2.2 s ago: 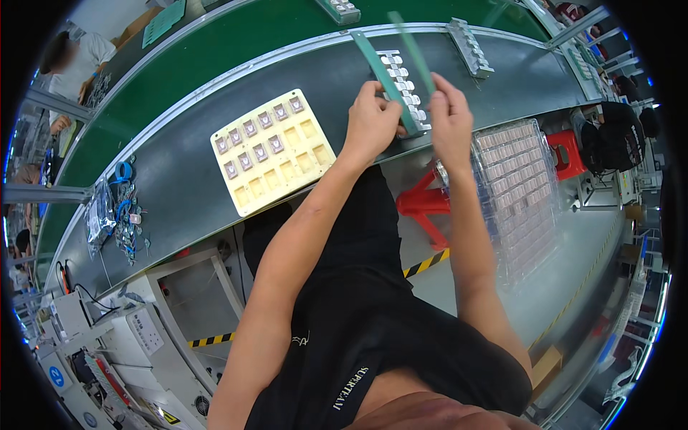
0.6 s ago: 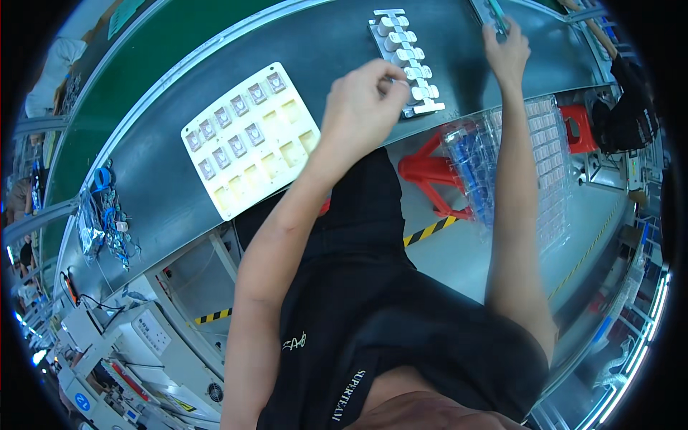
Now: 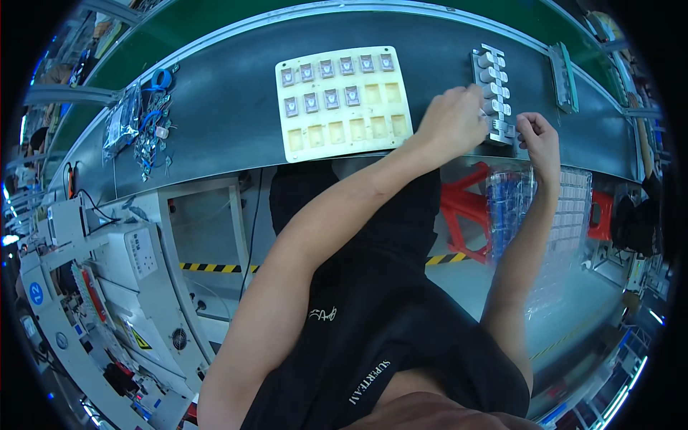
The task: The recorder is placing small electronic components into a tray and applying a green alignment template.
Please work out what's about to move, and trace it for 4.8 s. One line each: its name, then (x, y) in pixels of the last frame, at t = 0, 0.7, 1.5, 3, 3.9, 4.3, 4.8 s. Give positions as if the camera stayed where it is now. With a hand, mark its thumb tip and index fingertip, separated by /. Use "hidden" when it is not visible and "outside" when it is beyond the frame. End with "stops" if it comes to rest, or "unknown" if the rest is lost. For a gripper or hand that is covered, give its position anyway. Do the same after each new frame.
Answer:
small pink component: (516, 121) (420, 90) (392, 90) stops
small pink component: hidden hidden hidden (374, 113) (380, 127) stops
small pink component: hidden hidden hidden (502, 106) (506, 106) (507, 107) (460, 105)
left hand: (480, 116)/(473, 106) (371, 85)/(372, 79) (372, 100)/(371, 80) (376, 118)/(375, 104) (381, 133)/(381, 114) stops
right hand: (514, 117)/(513, 119) (435, 85)/(435, 76) (394, 79)/(393, 77) (505, 105)/(501, 104) (513, 107)/(511, 101) (513, 109)/(507, 100) (476, 102)/(467, 87)

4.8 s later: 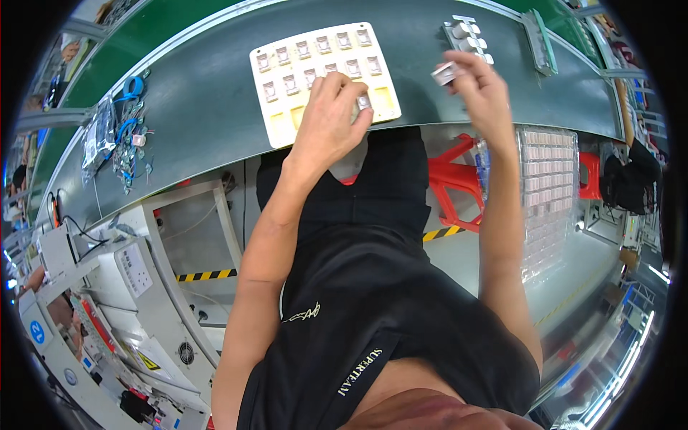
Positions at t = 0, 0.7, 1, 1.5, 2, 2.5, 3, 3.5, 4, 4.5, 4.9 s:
small pink component: (445, 73) (385, 97) stops
small pink component: hidden hidden hidden hidden hidden (325, 84) hidden hidden hidden hidden (327, 107)
small pink component: hidden hidden hidden hidden hidden (514, 65) hidden hidden hidden hidden (348, 103)
small pink component: hidden hidden hidden hidden hidden hidden hidden hidden hidden (482, 59) (506, 68)
left hand: (366, 108)/(364, 92) (367, 110)/(366, 90) (360, 111)/(359, 90) (465, 73)/(457, 60) (471, 68)/(465, 61) (318, 95)/(321, 75) (339, 112)/(332, 108) (342, 119)/(328, 116) (336, 137)/(326, 112) (401, 98)/(408, 81) (480, 59)/(474, 56)
right hand: (459, 70)/(449, 57) (390, 85)/(383, 82) (417, 75)/(414, 67) (473, 63)/(472, 64) (485, 63)/(480, 62) (516, 68)/(511, 55) (362, 98)/(360, 91) (363, 97)/(360, 91) (379, 94)/(374, 79) (492, 61)/(489, 60) (514, 63)/(505, 65)

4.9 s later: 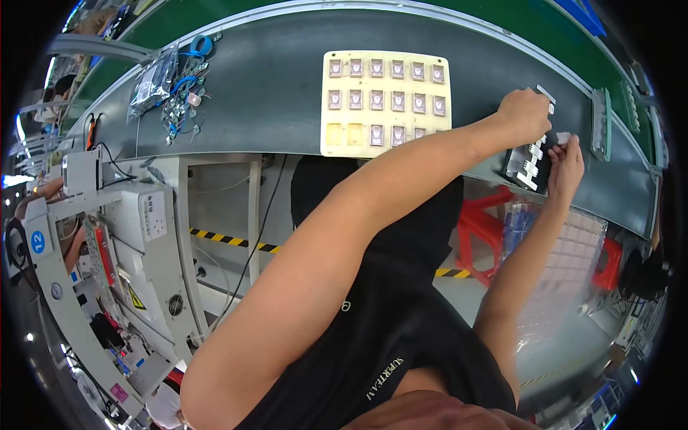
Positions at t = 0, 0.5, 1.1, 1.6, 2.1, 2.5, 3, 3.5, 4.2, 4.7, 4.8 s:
cream slotted tray: (387, 103) (387, 103) (387, 103) (387, 103) (387, 103) (387, 103) (393, 105) (398, 81) (392, 86) stops
small pink component: hidden (520, 89) (337, 130) (341, 125) (332, 129) (337, 113) stops
small pink component: (562, 139) (550, 144) (370, 136) (363, 130) (354, 131) (358, 114) stops
left hand: (541, 125)/(536, 119) (512, 94)/(511, 80) (337, 126)/(340, 120) (342, 125)/(347, 117) (340, 126)/(343, 118) (359, 143)/(355, 119) (352, 157)/(346, 124) (335, 108)/(329, 79) outside outside outside
right hand: (572, 136)/(563, 136) (550, 148)/(552, 134) (381, 135)/(373, 120) (377, 125)/(373, 116) (369, 123)/(367, 114) (406, 104)/(405, 95) (467, 117)/(467, 106) (477, 119)/(475, 107) (480, 154)/(483, 149) (475, 142)/(479, 142) (477, 143)/(481, 141)

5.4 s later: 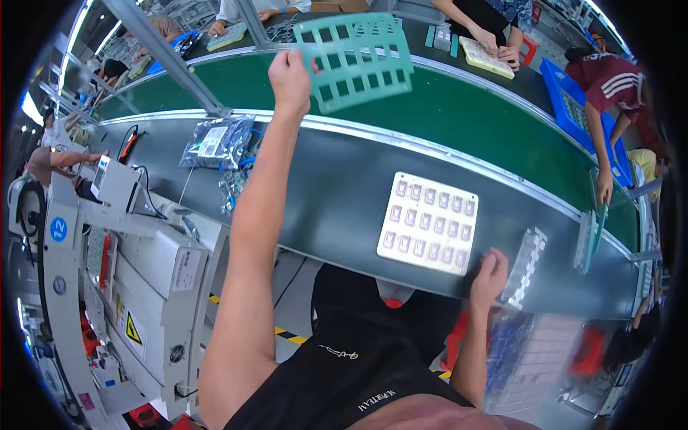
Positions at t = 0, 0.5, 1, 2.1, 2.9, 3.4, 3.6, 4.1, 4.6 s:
green alignment template: (356, 61) (449, 213) (477, 216) (432, 226) stops
left hand: (297, 49)/(307, 55) (375, 150)/(390, 159) (394, 179)/(416, 166) (375, 211)/(379, 196) stops
right hand: (491, 255)/(489, 250) (521, 247)/(512, 233) (533, 245)/(526, 228) (478, 230)/(485, 209) (475, 228)/(482, 210) (474, 227)/(483, 212) (475, 230)/(481, 218) (475, 222)/(468, 228) (478, 225)/(467, 225)

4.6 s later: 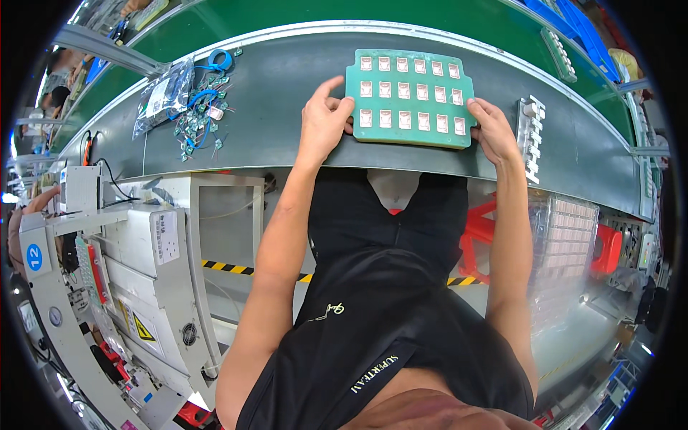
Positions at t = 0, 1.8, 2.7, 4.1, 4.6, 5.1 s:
left hand: (351, 99)/(350, 89) (341, 102)/(348, 91) (355, 92)/(362, 77) (413, 77)/(431, 77) (410, 78)/(431, 74) (337, 85)/(359, 71)
right hand: (467, 98)/(456, 103) (468, 107)/(455, 109) (469, 126)/(460, 123) (463, 115)/(453, 117) (462, 114)/(450, 113) (463, 112)/(450, 110)

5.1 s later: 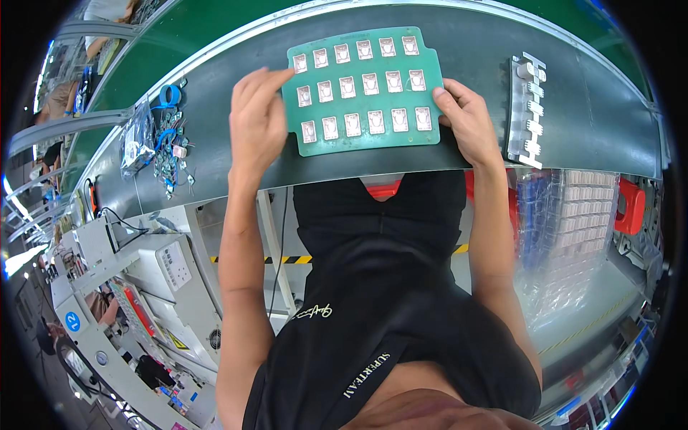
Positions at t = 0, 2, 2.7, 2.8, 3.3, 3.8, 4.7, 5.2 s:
cream slotted tray: (362, 94) (386, 46) outside outside outside outside stops
green alignment template: (362, 90) (391, 34) outside outside outside outside stops
small pink component: (526, 71) (526, 71) (526, 71) (526, 71) (526, 71) (526, 71) (529, 67) (564, 81)
left hand: (273, 98)/(291, 75) (218, 145)/(219, 136) (222, 149)/(222, 139) (221, 151)/(222, 142) (223, 149)/(223, 139) (217, 147)/(219, 137) (222, 142)/(223, 134) (229, 136)/(230, 129)
right hand: (434, 87)/(421, 85) (466, 54)/(452, 44) outside outside outside outside (538, 71)/(541, 74) (578, 76)/(572, 72)

